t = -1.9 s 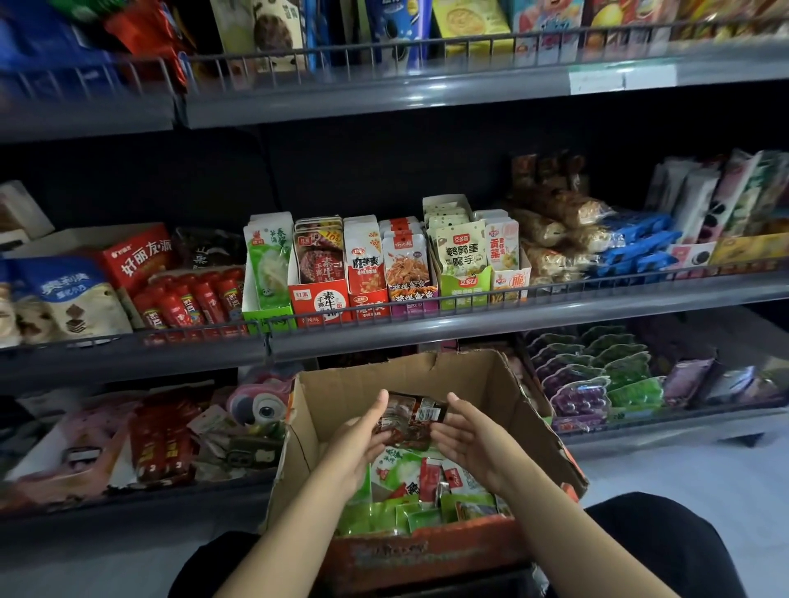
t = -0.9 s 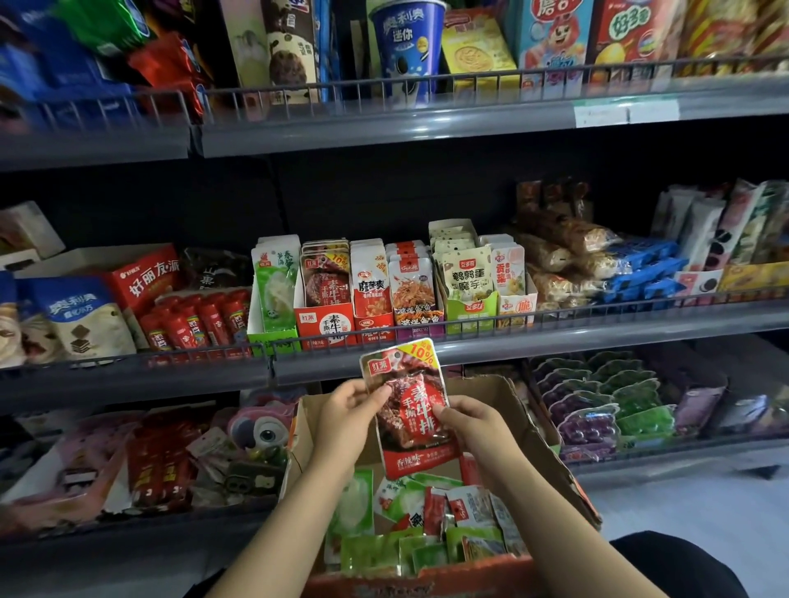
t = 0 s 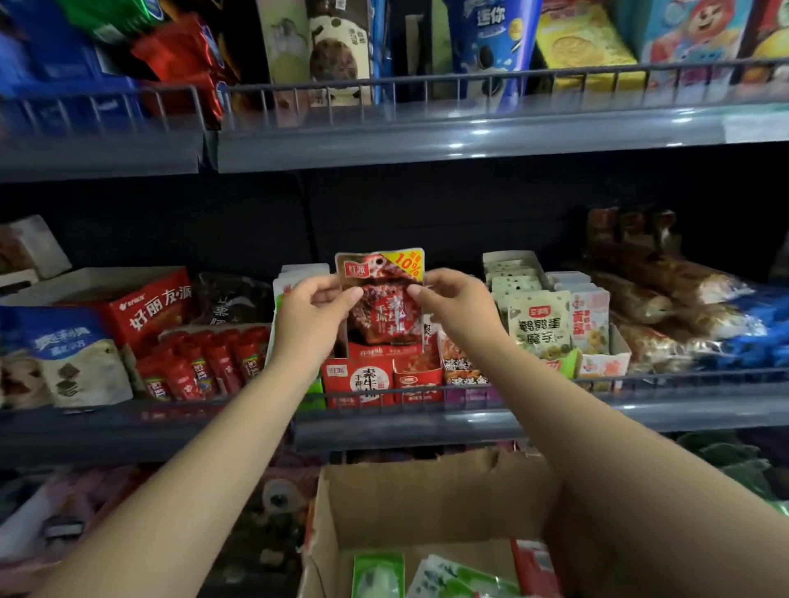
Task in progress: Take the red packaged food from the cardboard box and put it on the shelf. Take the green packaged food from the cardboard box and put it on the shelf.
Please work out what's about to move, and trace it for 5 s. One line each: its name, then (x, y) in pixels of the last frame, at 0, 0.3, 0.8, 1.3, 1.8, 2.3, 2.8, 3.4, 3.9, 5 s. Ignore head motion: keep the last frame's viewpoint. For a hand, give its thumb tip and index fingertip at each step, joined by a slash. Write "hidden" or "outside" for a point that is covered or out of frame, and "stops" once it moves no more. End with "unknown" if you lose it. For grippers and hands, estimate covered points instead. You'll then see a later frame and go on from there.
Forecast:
dark red vegetarian steak packet: (383, 303) (360, 287) (350, 293) (360, 331) stops
green bamboo shoot packet: (441, 581) (441, 581) (441, 581) (441, 581) (441, 581) (441, 581) outside outside (414, 513) (321, 327)
left hand: (356, 286)/(347, 278) (332, 270)/(326, 267) (328, 278)/(321, 277) (341, 305)/(328, 299) (354, 344)/(356, 335) (429, 509)/(431, 499) (432, 573)/(420, 553) (427, 563)/(424, 563) (394, 459)/(393, 457) (294, 395)/(292, 366)
right hand: (410, 284)/(408, 286) (380, 267)/(387, 262) (375, 272)/(381, 274) (385, 298)/(386, 298) (401, 340)/(400, 325) (461, 520)/(455, 501) (473, 584)/(468, 571) (460, 576)/(456, 584) (421, 485)/(422, 491) (314, 291)/(313, 290)

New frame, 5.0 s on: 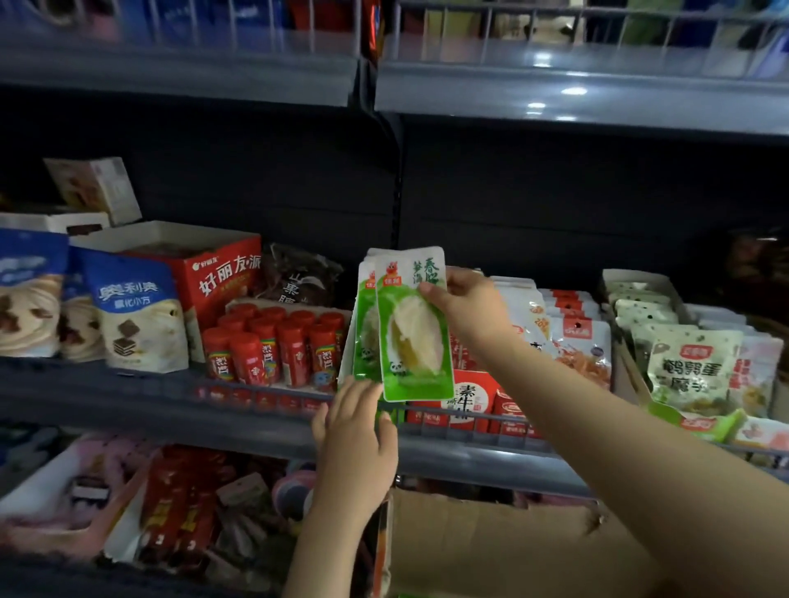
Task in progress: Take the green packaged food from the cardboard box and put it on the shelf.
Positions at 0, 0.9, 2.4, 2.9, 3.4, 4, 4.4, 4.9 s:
green bamboo shoot packet: (413, 325) (375, 313) (380, 322) stops
green bamboo shoot packet: outside outside outside outside outside outside (533, 547) (474, 451)
left hand: (379, 402)/(377, 366) (394, 420)/(381, 368) (489, 463)/(499, 449) outside outside (515, 593)/(506, 596) (497, 501)/(500, 496) (456, 446)/(454, 441)
right hand: (421, 281)/(419, 280) (382, 277)/(388, 267) (523, 464)/(523, 451) outside outside (536, 595)/outside (532, 502)/(545, 513) (490, 419)/(491, 423)

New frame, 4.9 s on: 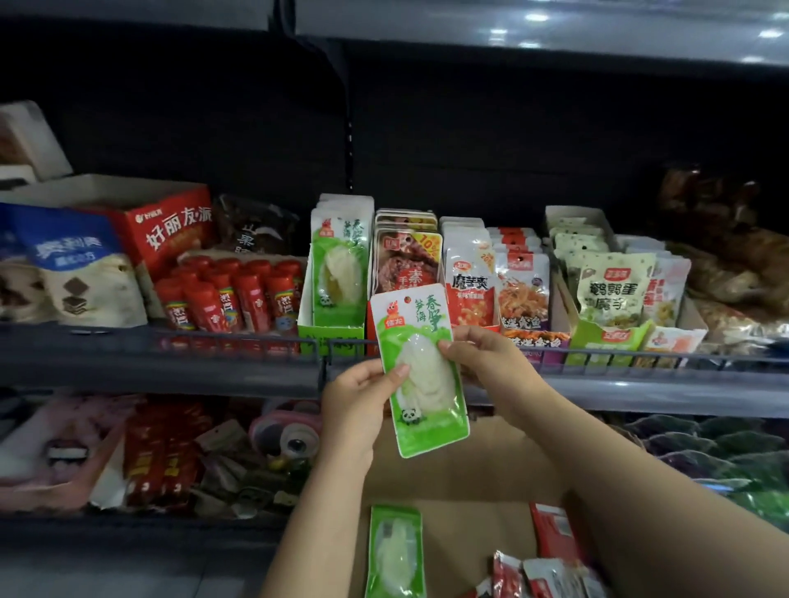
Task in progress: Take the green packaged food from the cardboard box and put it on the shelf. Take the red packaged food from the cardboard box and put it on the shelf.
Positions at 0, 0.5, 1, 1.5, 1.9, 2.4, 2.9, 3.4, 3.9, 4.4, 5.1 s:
green bamboo shoot packet: (420, 369) (375, 303) (332, 231) (333, 268) (336, 270) (343, 266) stops
red and white konjac packet: (507, 575) (507, 575) (507, 575) (507, 575) (507, 575) (507, 575) (507, 575) (507, 575) (509, 596) (537, 501) (535, 422)
left hand: (407, 368)/(404, 365) (345, 330)/(337, 308) (343, 343)/(332, 302) (342, 347)/(337, 309) (344, 347)/(335, 307) (392, 359)/(388, 328) (488, 468)/(496, 457) (497, 554)/(514, 556) (510, 557)/(504, 558) (520, 473)/(527, 483) (520, 419)/(504, 378)
right hand: (437, 344)/(438, 347) (386, 278)/(386, 278) (338, 200)/(345, 201) (349, 248)/(351, 233) (354, 250)/(367, 240) (421, 290)/(420, 278) (528, 492)/(529, 480) (530, 567)/(517, 547) (522, 553)/(519, 559) (538, 470)/(544, 502) (549, 439)/(557, 388)

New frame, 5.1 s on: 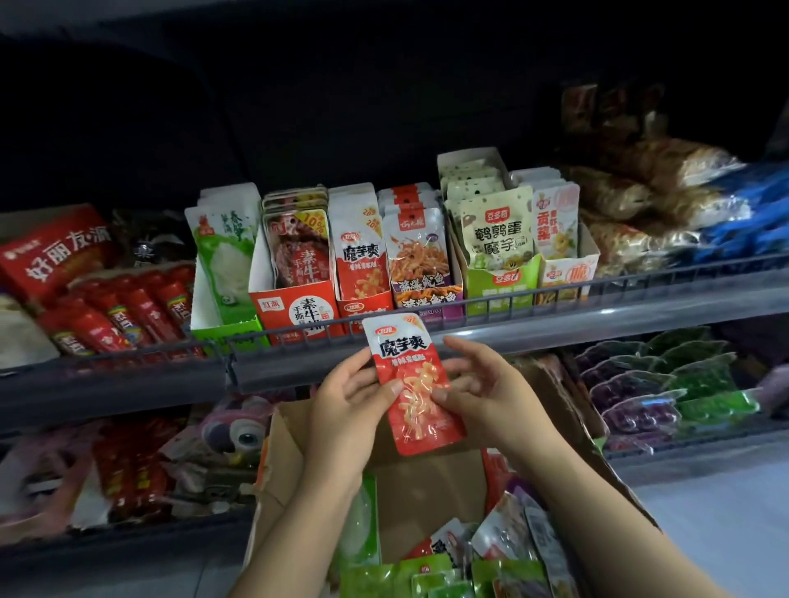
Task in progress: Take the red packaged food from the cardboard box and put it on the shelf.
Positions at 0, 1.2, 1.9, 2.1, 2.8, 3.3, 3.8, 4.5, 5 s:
red and white konjac packet: (413, 382) (360, 259) (357, 253) stops
red and white konjac packet: (497, 475) (497, 475) (497, 475) (497, 475) (492, 472) (464, 468) (418, 458) (370, 365) (343, 323)
left hand: (398, 382)/(381, 345) (345, 241)/(333, 238) (411, 352)/(412, 343) (440, 418)/(442, 412) (478, 475)/(478, 471) (457, 468)/(456, 462) (405, 425)/(415, 436) (354, 369)/(325, 325) (336, 341)/(329, 313)
right hand: (431, 395)/(438, 344) (375, 252)/(387, 243) (453, 348)/(451, 345) (485, 415)/(485, 410) (501, 473)/(500, 473) (480, 460)/(474, 456) (454, 405)/(443, 437) (395, 378)/(402, 356) (361, 312)/(365, 308)

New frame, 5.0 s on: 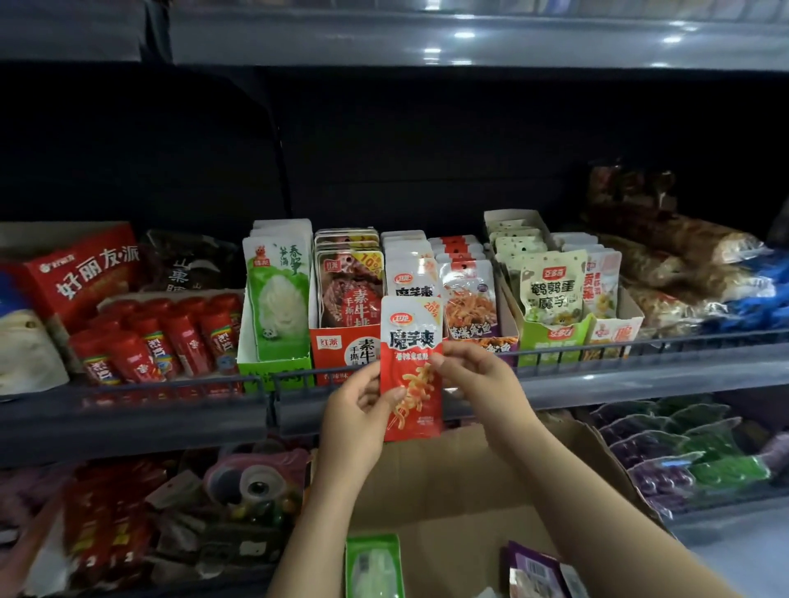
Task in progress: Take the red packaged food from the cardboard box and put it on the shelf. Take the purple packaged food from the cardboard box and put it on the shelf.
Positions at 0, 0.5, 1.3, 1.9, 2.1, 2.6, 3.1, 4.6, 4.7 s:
red and white konjac packet: (412, 367) (429, 263) (417, 301) (426, 305) stops
purple and white snack packet: (536, 575) (536, 575) (536, 575) (536, 575) (536, 575) (527, 596) (515, 577) (569, 414) (577, 417)
left hand: (401, 386)/(395, 356) (386, 378)/(363, 321) (392, 381)/(383, 328) (450, 440)/(466, 437) (475, 504)/(488, 501) outside (492, 579)/(495, 583) (534, 389)/(526, 367) (540, 391)/(543, 385)
right hand: (433, 358)/(433, 354) (452, 249)/(453, 254) (437, 301)/(445, 291) (496, 435)/(500, 424) (504, 499)/(505, 486) (516, 567)/(516, 556) (509, 525)/(508, 525) (620, 437)/(594, 424) (624, 442)/(600, 432)

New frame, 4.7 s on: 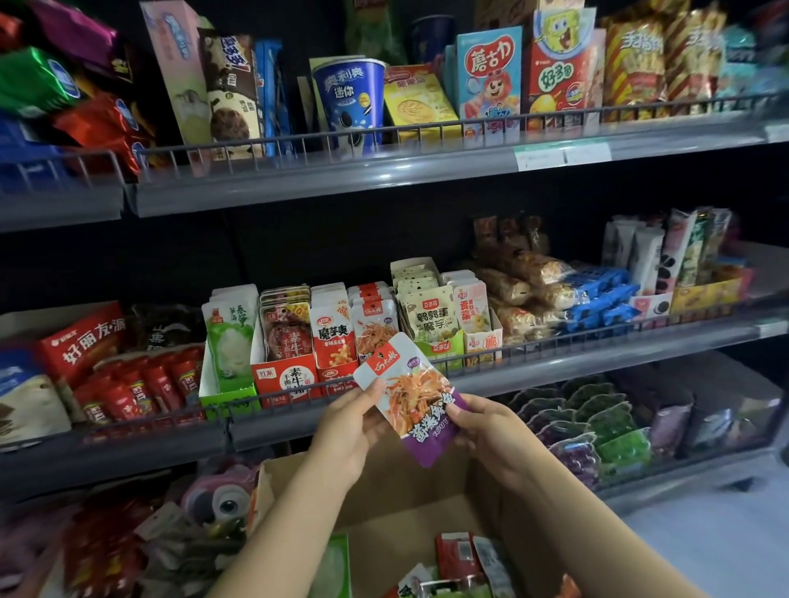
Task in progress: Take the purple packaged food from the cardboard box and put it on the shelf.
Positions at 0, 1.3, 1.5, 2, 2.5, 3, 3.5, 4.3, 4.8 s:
purple and white snack packet: (413, 398) (379, 321) (381, 335) stops
red and white konjac packet: (456, 556) (456, 556) (456, 556) (456, 556) (456, 556) (456, 563) (456, 560) (388, 439) (394, 428)
left hand: (384, 384)/(387, 380) (370, 288)/(364, 285) (370, 311)/(368, 303) (382, 325)/(379, 297) (399, 475)/(401, 462) (427, 547)/(426, 543) (441, 528)/(442, 538) (367, 423)/(379, 434) (377, 416)/(383, 411)
right hand: (444, 411)/(431, 407) (406, 382)/(404, 345) (405, 384)/(404, 346) (410, 391)/(409, 355) (425, 483)/(418, 470) (456, 548)/(446, 530) (451, 522)/(449, 525) (396, 412)/(394, 438) (396, 408)/(397, 378)

